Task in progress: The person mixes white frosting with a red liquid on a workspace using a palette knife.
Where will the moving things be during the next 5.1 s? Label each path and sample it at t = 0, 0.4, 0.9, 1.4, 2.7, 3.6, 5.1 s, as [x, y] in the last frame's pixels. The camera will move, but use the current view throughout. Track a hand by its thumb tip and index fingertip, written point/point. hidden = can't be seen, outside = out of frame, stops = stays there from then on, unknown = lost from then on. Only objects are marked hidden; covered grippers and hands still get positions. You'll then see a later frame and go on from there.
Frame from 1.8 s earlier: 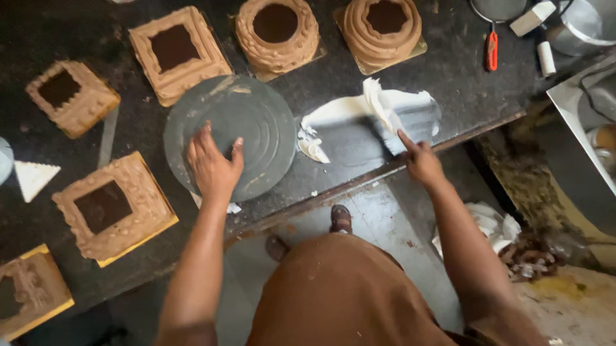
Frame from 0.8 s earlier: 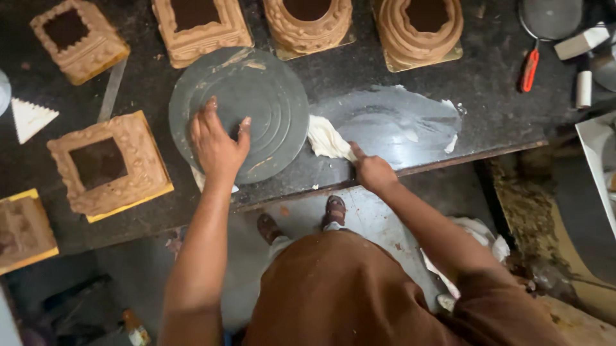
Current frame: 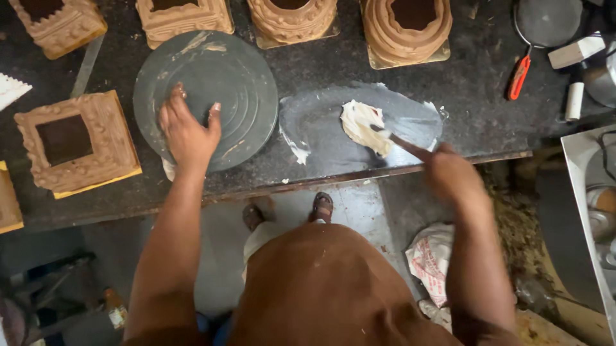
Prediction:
metal palette knife: [404, 145] [374, 139] [335, 196] [386, 151] [355, 162] [405, 139] [313, 149]
right hand: [438, 171]/[416, 148] [380, 169]/[386, 149] [359, 206]/[347, 188] [404, 174]/[406, 153] [373, 194]/[379, 182] [397, 172]/[398, 169] [323, 181]/[328, 158]

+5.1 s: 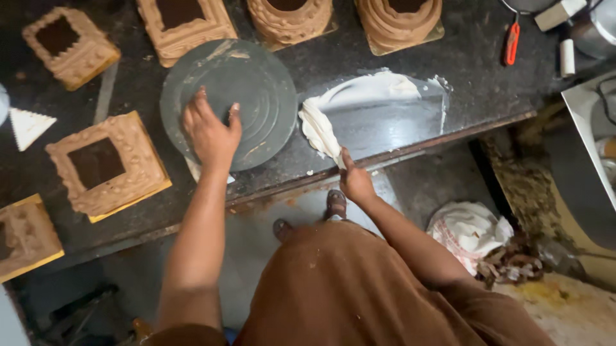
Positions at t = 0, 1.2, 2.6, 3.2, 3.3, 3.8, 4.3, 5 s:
metal palette knife: [330, 142] [414, 109] [364, 128] [357, 170] [363, 158] [401, 89] [338, 70] [98, 198]
left hand: [236, 108]/[199, 88] [240, 111]/[204, 93] [237, 109]/[201, 92] [233, 110]/[195, 94] [233, 110]/[196, 95] [247, 151]/[206, 134] [268, 219]/[241, 213] [179, 316]/[147, 328]
right hand: [344, 171]/[346, 148] [408, 143]/[421, 127] [383, 163]/[379, 149] [388, 181]/[386, 191] [390, 182]/[385, 190] [406, 148]/[402, 145] [364, 120]/[359, 124] [168, 223]/[156, 214]

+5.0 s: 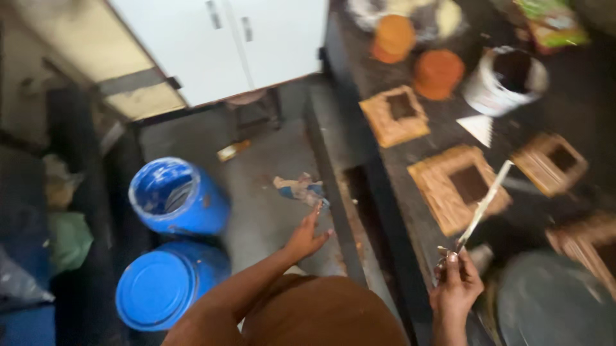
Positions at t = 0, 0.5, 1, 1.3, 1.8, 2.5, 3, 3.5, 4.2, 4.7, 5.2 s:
metal palette knife: [482, 209] [368, 91] [350, 44] [362, 65] [346, 23] outside outside outside outside outside outside
white cabinet door: [284, 38] [284, 38] [284, 38] outside outside outside outside outside outside outside outside
white cabinet door: [183, 48] [183, 48] [183, 48] [183, 48] [183, 48] [183, 48] [142, 5] outside outside stops
left hand: [329, 234]/[317, 204] [284, 164]/[263, 148] [273, 52]/[267, 49] [261, 32]/[264, 38] [269, 45]/[268, 47] outside outside outside outside outside outside
right hand: [452, 257]/[457, 245] [362, 139]/[373, 127] [348, 83]/[355, 75] [357, 101]/[367, 91] [331, 60]/[348, 47] [362, 18]/[412, 13] [374, 28]/[421, 20] [356, 12]/outside [330, 20]/outside [313, 16]/outside [318, 46]/[350, 31]

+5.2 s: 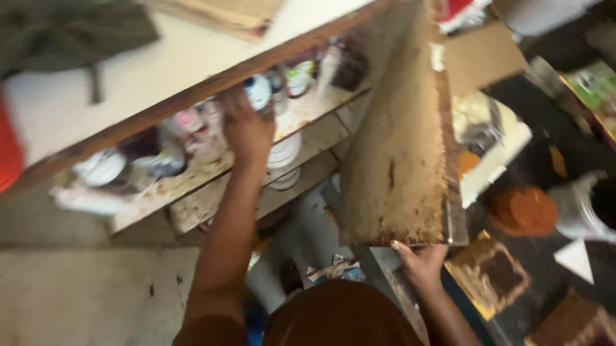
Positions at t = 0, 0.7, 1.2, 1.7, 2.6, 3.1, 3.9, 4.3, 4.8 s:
metal palette knife: [491, 168] [467, 169] [447, 169] [461, 178] [451, 173] [407, 149] [423, 209] [507, 334] outside
white bottle with red-stained top: hidden hidden hidden [143, 147] [143, 147] [168, 140] [156, 195] outside outside
dark purple syrup bottle: [154, 154] [154, 154] [151, 152] [233, 213] [212, 195] [208, 197] hidden hidden hidden
white cabinet door: [399, 144] [388, 170] [375, 158] [380, 160] [371, 156] [362, 143] [293, 149] [293, 149] hidden
left hand: [271, 101]/[232, 78] [217, 170]/[163, 163] [150, 126]/[130, 137] [239, 214]/[220, 200] [242, 198]/[215, 186] [159, 104]/[146, 91] [192, 189]/[148, 176] outside/[391, 305] outside
right hand: [394, 241]/[430, 217] [382, 231]/[434, 214] [362, 224]/[421, 202] [373, 227]/[434, 209] [363, 226]/[423, 208] [330, 218]/[382, 188] [365, 250]/[408, 233] outside outside

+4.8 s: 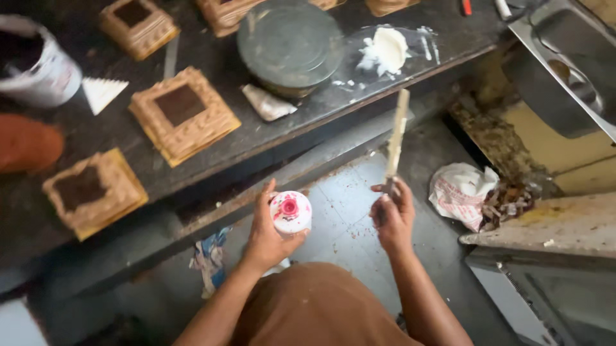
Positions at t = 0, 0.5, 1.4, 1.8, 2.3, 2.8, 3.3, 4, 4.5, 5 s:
metal palette knife: [396, 142] [399, 96] [401, 63] [393, 114] [451, 42] [397, 57] [393, 65] [453, 47] [417, 50] [396, 76]
white bottle with red-stained top: [290, 213] [313, 63] [323, 20] [323, 20] [323, 20] [323, 20] [312, 32] [314, 32] [321, 26] [320, 21]
left hand: [304, 230]/[267, 181] [328, 84]/[286, 44] [341, 94]/[309, 81] [354, 100]/[333, 78] [350, 106]/[329, 81] [328, 74]/[291, 60] [316, 63]/[279, 50] [317, 62]/[282, 53] [321, 57]/[293, 45] [324, 58]/[282, 45]
right hand: [381, 199]/[387, 177] [408, 129]/[411, 115] [425, 75]/[417, 68] [415, 111]/[409, 118] [450, 64]/[454, 59] [412, 83]/[411, 64] [420, 80]/[413, 77] [462, 71]/[462, 65] [436, 72]/[432, 66] [422, 91]/[421, 85]

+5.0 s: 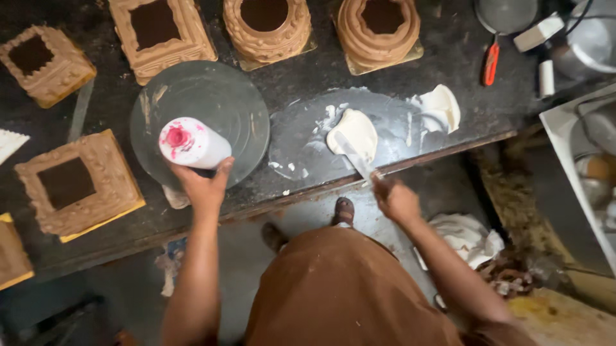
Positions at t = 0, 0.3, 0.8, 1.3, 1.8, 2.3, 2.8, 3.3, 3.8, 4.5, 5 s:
metal palette knife: [357, 161] [353, 160] [389, 159] [413, 166] [398, 167] [366, 166] [373, 157] [357, 162] [379, 162] [342, 163] [374, 161]
white bottle with red-stained top: [195, 144] [211, 133] [315, 107] [327, 114] [323, 118] [322, 120] [321, 122] [318, 122] [317, 123] [341, 112] [453, 59]
left hand: [230, 161]/[170, 144] [239, 147]/[195, 120] [301, 112]/[320, 85] [321, 117]/[330, 105] [319, 120]/[325, 107] [314, 125]/[322, 110] [312, 126]/[320, 110] [309, 128]/[317, 109] [310, 130]/[318, 111] [336, 140]/[322, 102] [437, 94]/[430, 46]
right hand: [383, 190]/[386, 179] [377, 186]/[378, 179] [405, 188]/[407, 180] [425, 199]/[427, 185] [416, 196]/[418, 181] [383, 189]/[384, 173] [385, 182]/[385, 166] [374, 183]/[373, 168] [389, 190]/[391, 174] [356, 186]/[358, 171] [385, 183]/[382, 167]

